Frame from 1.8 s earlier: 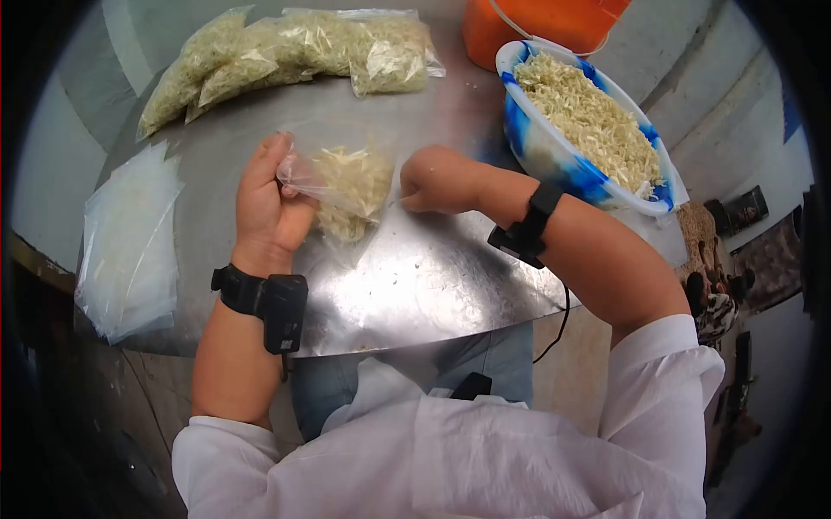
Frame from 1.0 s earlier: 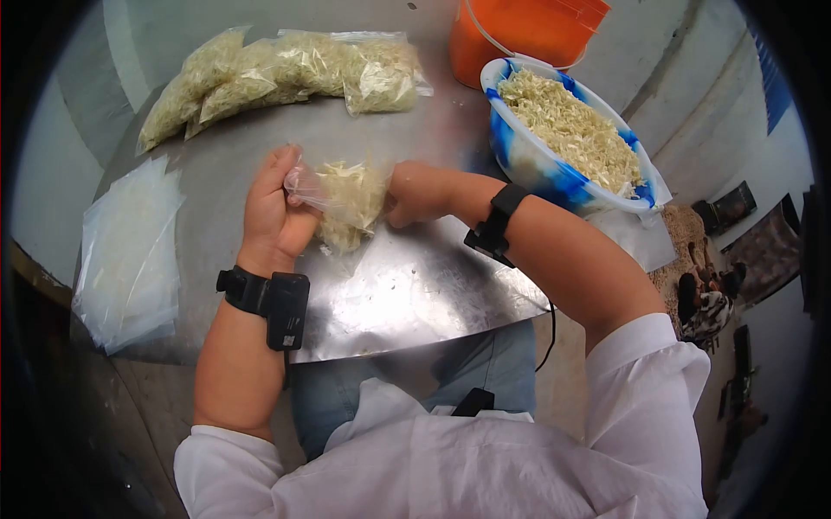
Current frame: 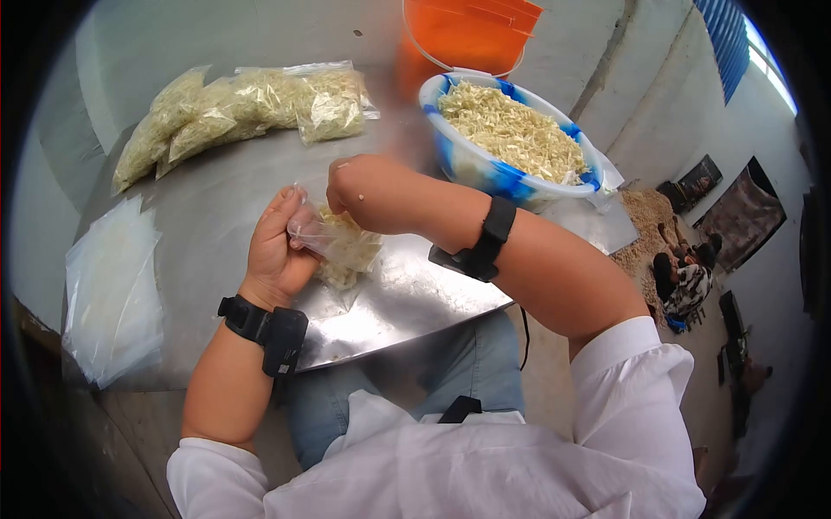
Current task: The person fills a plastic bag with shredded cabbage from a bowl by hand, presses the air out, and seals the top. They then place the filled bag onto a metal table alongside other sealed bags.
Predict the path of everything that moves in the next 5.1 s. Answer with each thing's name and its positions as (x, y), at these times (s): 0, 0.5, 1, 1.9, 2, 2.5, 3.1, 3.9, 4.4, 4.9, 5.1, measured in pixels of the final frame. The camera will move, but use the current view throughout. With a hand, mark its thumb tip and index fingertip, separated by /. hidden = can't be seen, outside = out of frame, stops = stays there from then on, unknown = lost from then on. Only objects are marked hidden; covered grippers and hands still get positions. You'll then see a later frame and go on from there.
clear plastic bag of shredded cabbage: (343, 247) (347, 238) (347, 238) (364, 241) (363, 242) (360, 241) (361, 240) (359, 242) (356, 242) (359, 243) (355, 252)
handful of shredded cabbage: hidden hidden hidden hidden hidden hidden hidden (542, 122) (515, 91) (352, 180) (339, 202)
left hand: (296, 192)/(294, 198) (297, 192)/(297, 198) (286, 192)/(296, 197) (301, 199)/(314, 200) (301, 198)/(313, 198) (311, 207)/(317, 195) (315, 207)/(317, 197) (315, 205)/(321, 200) (315, 201)/(325, 194) (315, 191)/(323, 188) (315, 189)/(320, 190)
right hand: (348, 207)/(340, 208) (461, 112)/(460, 114) (565, 166)/(557, 132) (560, 162)/(551, 143) (556, 145)/(550, 128) (535, 112)/(529, 100) (528, 172)/(512, 138) (548, 134)/(537, 115) (524, 103)/(513, 85) (380, 200)/(358, 169) (367, 223)/(346, 199)

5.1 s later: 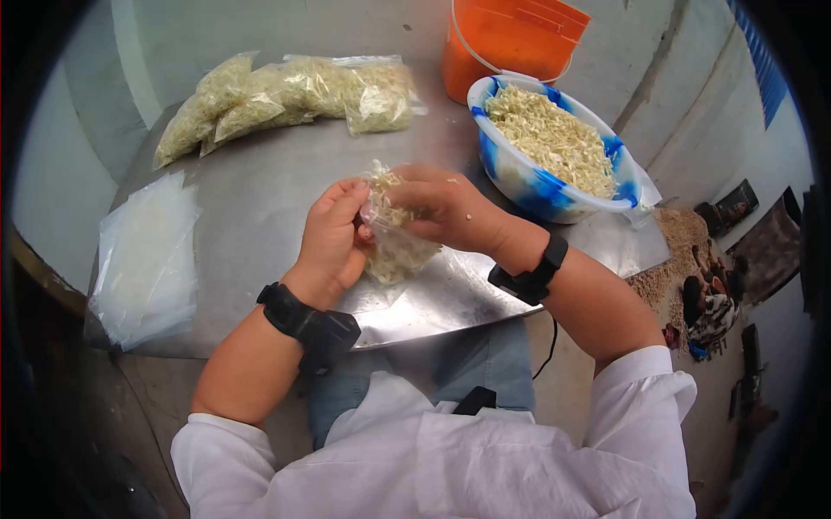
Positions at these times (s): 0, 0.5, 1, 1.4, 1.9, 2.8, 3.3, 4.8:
clear plastic bag of shredded cabbage: (396, 247) (406, 250) (448, 238) (446, 228) (453, 234) (410, 243) (432, 232) hidden
left hand: (362, 183)/(367, 184) (389, 160)/(392, 163) (406, 146)/(407, 154) (400, 147)/(404, 151) (408, 153)/(412, 161) (378, 149)/(385, 154) (392, 174)/(402, 176) unknown
right hand: (410, 220)/(391, 196) (418, 231)/(404, 225) (453, 215)/(442, 207) (485, 184)/(463, 164) (502, 201)/(482, 187) (586, 155)/(583, 137) (582, 205)/(571, 166) (592, 175)/(585, 139)

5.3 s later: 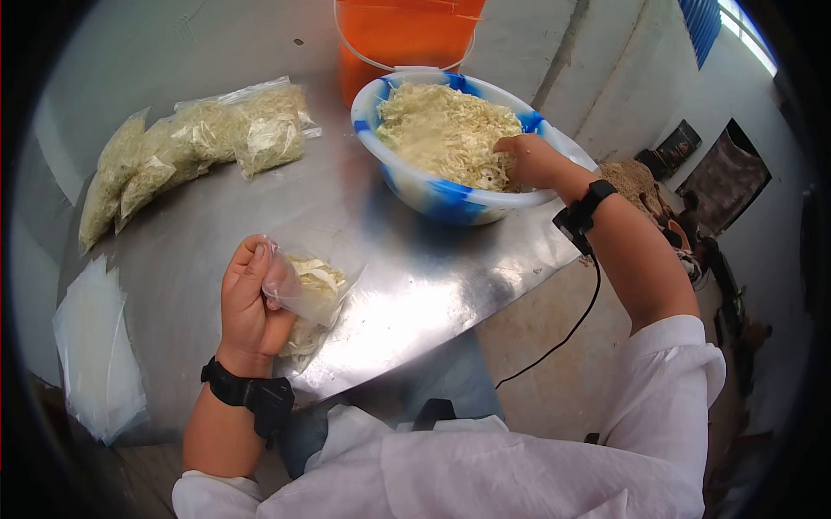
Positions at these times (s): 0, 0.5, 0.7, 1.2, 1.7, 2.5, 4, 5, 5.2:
clear plastic bag of shredded cabbage: (309, 298) (308, 298) (313, 297) (315, 297) (303, 302) (332, 297) (345, 283) (353, 280) (352, 281)
handful of shredded cabbage: hidden (516, 116) (510, 89) (333, 175) (319, 240) hidden hidden hidden hidden
left hand: (260, 245)/(268, 245) (259, 213)/(265, 215) (270, 213)/(276, 214) (271, 209)/(276, 211) (261, 215)/(266, 215) (272, 214)/(279, 214) (281, 234)/(287, 234) stops
right hand: (512, 178)/(495, 150) (516, 128)/(507, 108) (508, 98)/(498, 74) (338, 192)/(318, 161) (326, 254)/(292, 234) (353, 256)/(320, 231) (520, 165)/(510, 136) (489, 186)/(471, 157) (502, 190)/(489, 164)

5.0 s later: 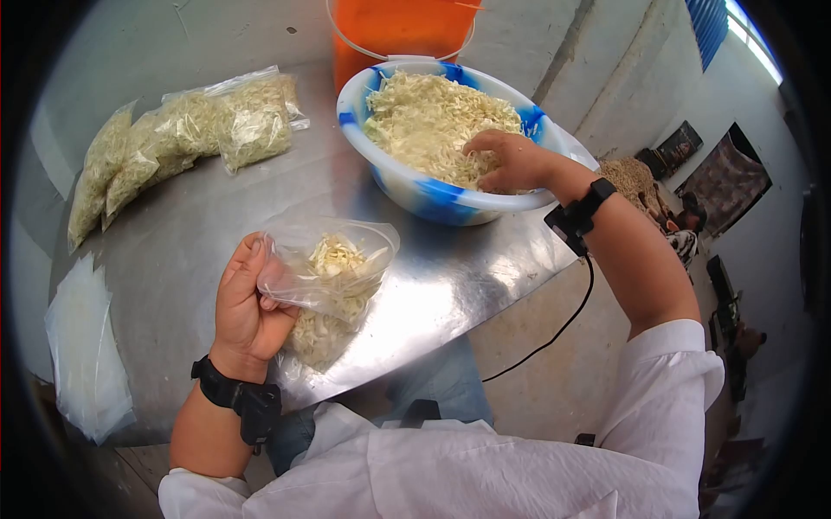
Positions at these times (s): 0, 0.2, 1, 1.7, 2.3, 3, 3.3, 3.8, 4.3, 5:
clear plastic bag of shredded cabbage: (330, 288) (329, 289) (333, 296) (325, 300) (311, 335) (255, 357) (267, 346) (289, 316) (305, 305) (310, 299)
handful of shredded cabbage: hidden hidden (520, 136) (437, 77) (293, 260) hidden hidden hidden hidden hidden
left hand: (258, 240)/(265, 237) (258, 240)/(265, 237) (262, 242)/(271, 240) (263, 241)/(269, 240) (253, 239)/(262, 237) (192, 222)/(197, 228) (207, 210)/(210, 213) (227, 201)/(227, 210) (234, 234)/(241, 233) (243, 245)/(250, 236)
right hand: (484, 185)/(465, 152) (498, 188)/(484, 160) (516, 142)/(512, 124) (433, 95)/(425, 60) (325, 272)/(280, 257) (298, 293)/(256, 268) (287, 271)/(272, 257) (321, 214)/(300, 200) (494, 149)/(479, 126) (453, 190)/(431, 179)

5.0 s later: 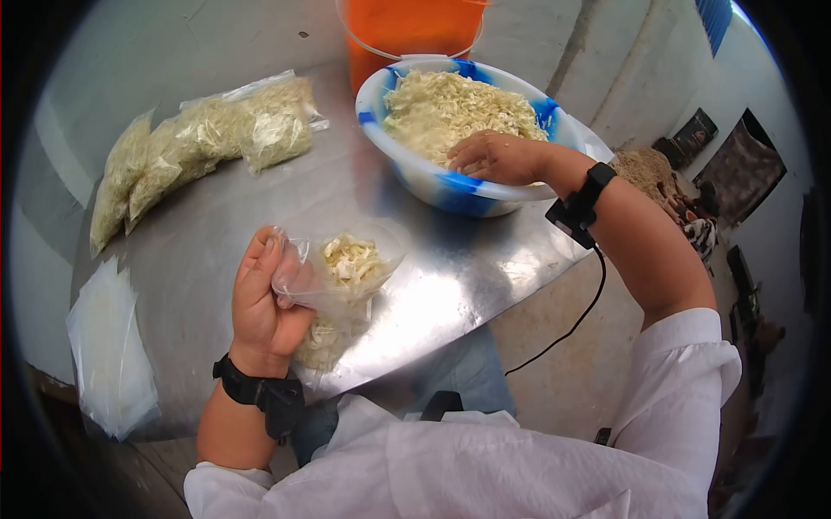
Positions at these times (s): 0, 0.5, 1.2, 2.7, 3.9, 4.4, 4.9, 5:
clear plastic bag of shredded cabbage: (338, 288) (340, 286) (341, 291) (282, 337) (320, 289) stops
left hand: (272, 239)/(279, 230) (270, 240)/(277, 231) (273, 240)/(281, 235) (236, 189)/(245, 191) (240, 182)/(243, 187) (247, 175)/(252, 186) stops
right hand: (472, 183)/(450, 172) (533, 180)/(522, 162) (533, 128)/(526, 110) (326, 264)/(306, 253) (305, 199)/(275, 204) (308, 222)/(297, 216) (300, 212)/(294, 207) (288, 197)/(285, 187)

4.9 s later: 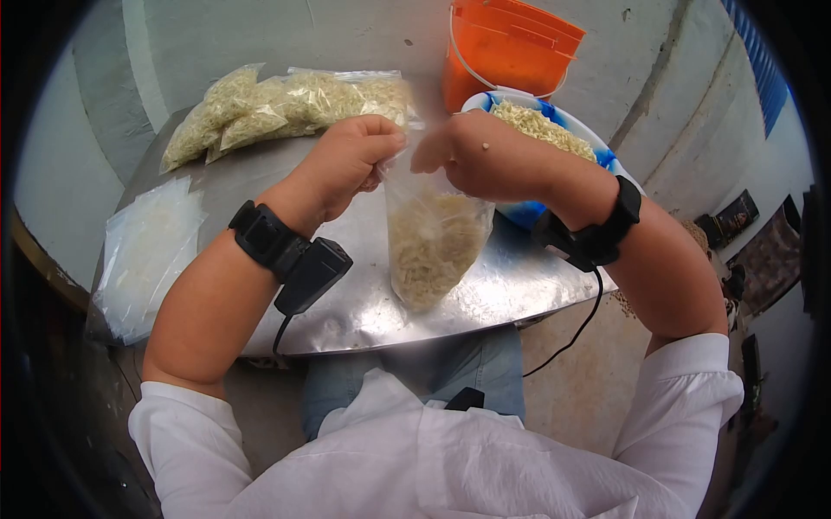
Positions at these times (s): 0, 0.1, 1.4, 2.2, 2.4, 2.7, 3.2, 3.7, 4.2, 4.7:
clear plastic bag of shredded cabbage: (436, 234) (436, 234) (441, 233) (454, 233) (444, 231) (417, 201) (408, 218) (407, 217) (412, 224) (409, 225)
left hand: (401, 134)/(403, 144) (403, 136)/(403, 145) (411, 138)/(410, 146) (438, 245)/(437, 217) (408, 242)/(397, 230) (344, 147)/(333, 150) (335, 167)/(335, 163) (325, 176)/(325, 176) (328, 174)/(326, 173) (315, 180)/(321, 169)
right hand: (437, 171)/(430, 167) (437, 155)/(432, 150) (486, 169)/(474, 164) (466, 131)/(467, 132) (486, 126)/(487, 126) (502, 121)/(503, 125) (479, 168)/(466, 157) (473, 160)/(465, 158) (484, 169)/(479, 172) (485, 170)/(483, 169)

